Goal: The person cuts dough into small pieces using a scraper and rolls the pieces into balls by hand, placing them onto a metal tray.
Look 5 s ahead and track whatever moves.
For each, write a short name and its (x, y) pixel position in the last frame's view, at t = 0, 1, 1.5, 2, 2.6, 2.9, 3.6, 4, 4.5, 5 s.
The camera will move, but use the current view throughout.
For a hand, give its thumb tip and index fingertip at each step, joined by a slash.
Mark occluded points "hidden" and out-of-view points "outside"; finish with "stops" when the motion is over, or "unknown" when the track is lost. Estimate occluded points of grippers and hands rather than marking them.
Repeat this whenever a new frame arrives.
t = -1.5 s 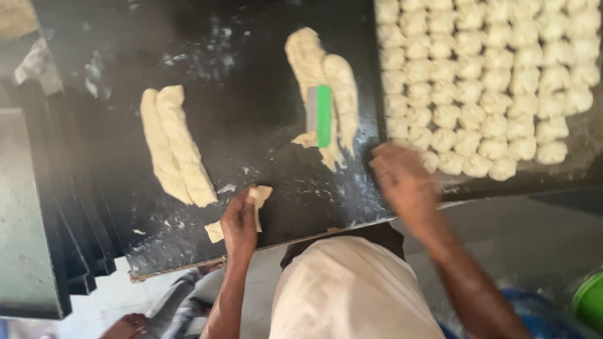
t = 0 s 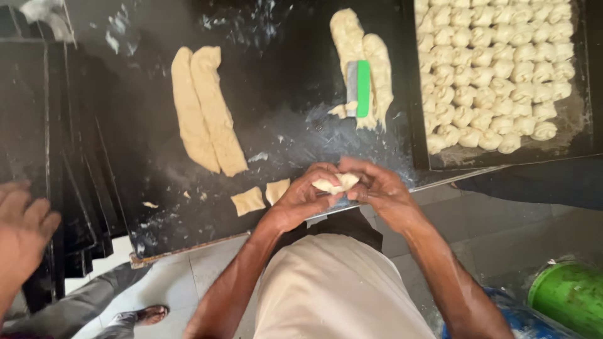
small dough piece: (336, 183) (458, 134) hidden hidden hidden hidden hidden hidden hidden hidden
small dough piece: (277, 191) (277, 191) (277, 191) (262, 168) (277, 185) (306, 164) (367, 164) (396, 162) (583, 160) hidden
pinch of soft dough: hidden hidden hidden hidden (391, 83) (368, 122) hidden hidden hidden hidden
left hand: (337, 198)/(343, 181) (448, 148)/(462, 135) (287, 172)/(283, 158) (246, 170)/(254, 163) (277, 190)/(283, 181) (307, 171)/(310, 164) (353, 182)/(367, 167) (394, 167)/(402, 163) (419, 123)/(428, 113) (242, 207)/(245, 194)
right hand: (349, 189)/(348, 168) (468, 138)/(466, 124) outside (357, 109)/(353, 99) (383, 98)/(385, 80) (372, 127)/(371, 118) (369, 181)/(380, 159) (403, 185)/(409, 165) outside/(579, 146) (502, 134)/(506, 124)

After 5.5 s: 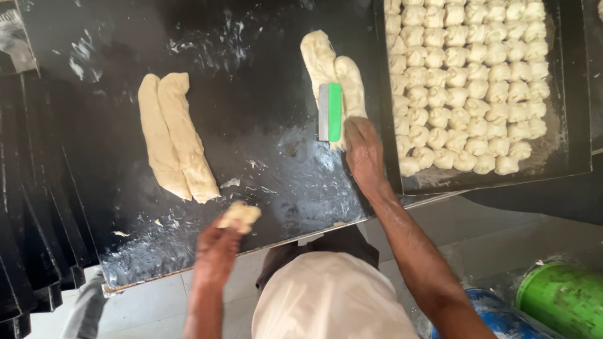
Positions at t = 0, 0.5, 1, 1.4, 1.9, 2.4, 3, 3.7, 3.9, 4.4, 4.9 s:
small dough piece: (239, 218) (300, 195) (286, 208) (308, 201) (356, 175) outside hidden hidden hidden hidden hidden
long dough strip: (187, 137) (187, 137) (187, 137) (187, 137) (187, 137) (187, 137) (187, 137) (197, 151) (200, 166) (283, 216) (286, 214)
left hand: (238, 221)/(241, 206) (297, 199)/(297, 185) (280, 206)/(295, 190) (310, 206)/(311, 187) (351, 174)/(358, 170) (435, 145)/(468, 134) (244, 200)/(251, 197) (174, 248)/(165, 233) (215, 205)/(149, 171) (245, 246)/(205, 216) (232, 240)/(223, 235)
right hand: (350, 133)/(347, 121) (347, 214)/(343, 201) (303, 228)/(285, 213) (320, 211)/(317, 203) (360, 201)/(359, 176) outside (557, 95)/(583, 69) (172, 129)/(173, 98) (186, 160)/(185, 137) (381, 213)/(358, 196) (353, 222)/(361, 176)

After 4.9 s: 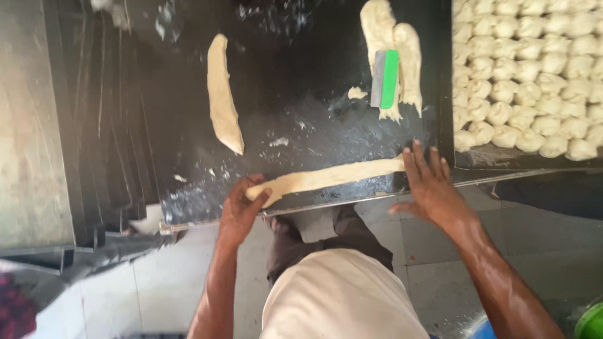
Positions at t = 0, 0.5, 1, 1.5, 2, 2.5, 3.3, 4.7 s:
green-handled dough scraper: (384, 79) (384, 79) (369, 62) (236, 183) (254, 167) (322, 153) (401, 126) (289, 87)
long dough strip: (326, 176) (308, 185) (276, 185) (288, 188) (296, 181) hidden hidden hidden
small dough piece: hidden hidden hidden hidden (190, 203) (216, 204) (240, 190) (285, 166)
left hand: (272, 193)/(263, 188) (233, 204)/(227, 183) (204, 204)/(201, 190) (211, 203)/(206, 193) (192, 208)/(186, 196) (214, 209)/(219, 195) (242, 189)/(246, 178) (286, 167)/(294, 160)
right hand: (390, 195)/(405, 151) (269, 231)/(284, 176) (339, 85)/(364, 53) (223, 176)/(222, 158) (245, 162)/(245, 146) (314, 148)/(321, 132) (397, 116)/(406, 99) (363, 137)/(357, 126)

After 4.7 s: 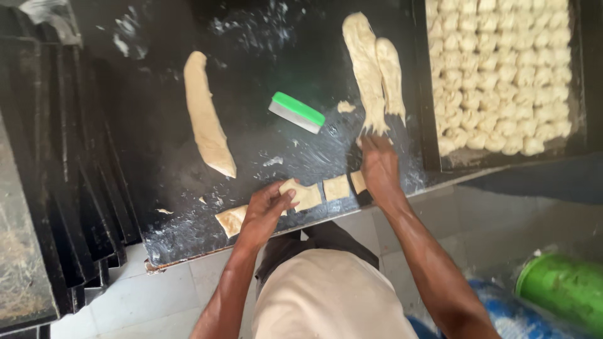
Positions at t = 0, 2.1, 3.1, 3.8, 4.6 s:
small dough piece: (358, 181) (358, 181) hidden (352, 173) (344, 176)
small dough piece: (386, 163) (386, 163) (340, 112) (330, 137) (330, 137)
left hand: (294, 192)/(298, 182) (356, 125)/(358, 116) (340, 120)/(331, 105) (347, 191)/(349, 157) (345, 177)/(346, 160)

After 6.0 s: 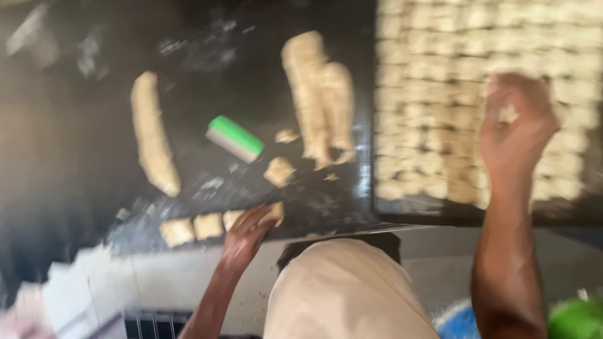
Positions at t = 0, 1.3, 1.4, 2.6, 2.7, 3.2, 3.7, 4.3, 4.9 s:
small dough piece: (233, 219) (233, 219) (233, 219) (233, 219) (233, 219) (246, 214) (276, 222) (262, 241) (275, 236)
small dough piece: (273, 213) (289, 226) (289, 222) (553, 130) outside hidden hidden hidden hidden
left hand: (268, 227)/(275, 216) (286, 226)/(297, 212) (282, 239)/(291, 224) (322, 172)/(334, 157) (285, 169)/(294, 156) (242, 226)/(248, 217) (275, 227)/(279, 209) (275, 243)/(286, 218) (279, 237)/(285, 214)
right hand: (487, 94)/(484, 87) (285, 243)/(282, 228) (292, 239)/(295, 212) outside/(577, 115) outside (477, 128)/(485, 125) (326, 180)/(326, 173) (276, 239)/(280, 221) (284, 245)/(282, 238)

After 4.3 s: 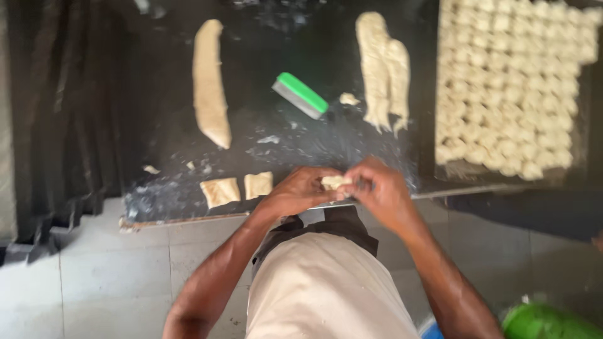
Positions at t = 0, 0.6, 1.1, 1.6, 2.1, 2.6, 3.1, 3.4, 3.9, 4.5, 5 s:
small dough piece: (258, 185) (258, 185) (258, 185) (258, 185) (265, 184) (312, 179) (332, 188) (321, 188) (347, 181) (401, 163) outside
small dough piece: (334, 183) (346, 178) (390, 152) outside hidden hidden hidden hidden hidden hidden hidden
left hand: (335, 193)/(340, 172) (337, 189)/(344, 165) (377, 157)/(382, 160) (382, 108)/(391, 96) (258, 198)/(265, 182) (308, 184)/(307, 176) (326, 191)/(327, 166) (323, 194)/(336, 174) (342, 194)/(346, 171) (378, 166)/(386, 165) (325, 120)/(329, 108)
right hand: (342, 185)/(347, 166) (349, 192)/(346, 186) (387, 180)/(390, 162) outside (548, 84)/(555, 76) (369, 131)/(370, 119) (354, 194)/(355, 171) (335, 206)/(328, 186) (351, 192)/(347, 182) (393, 186)/(396, 166) outside

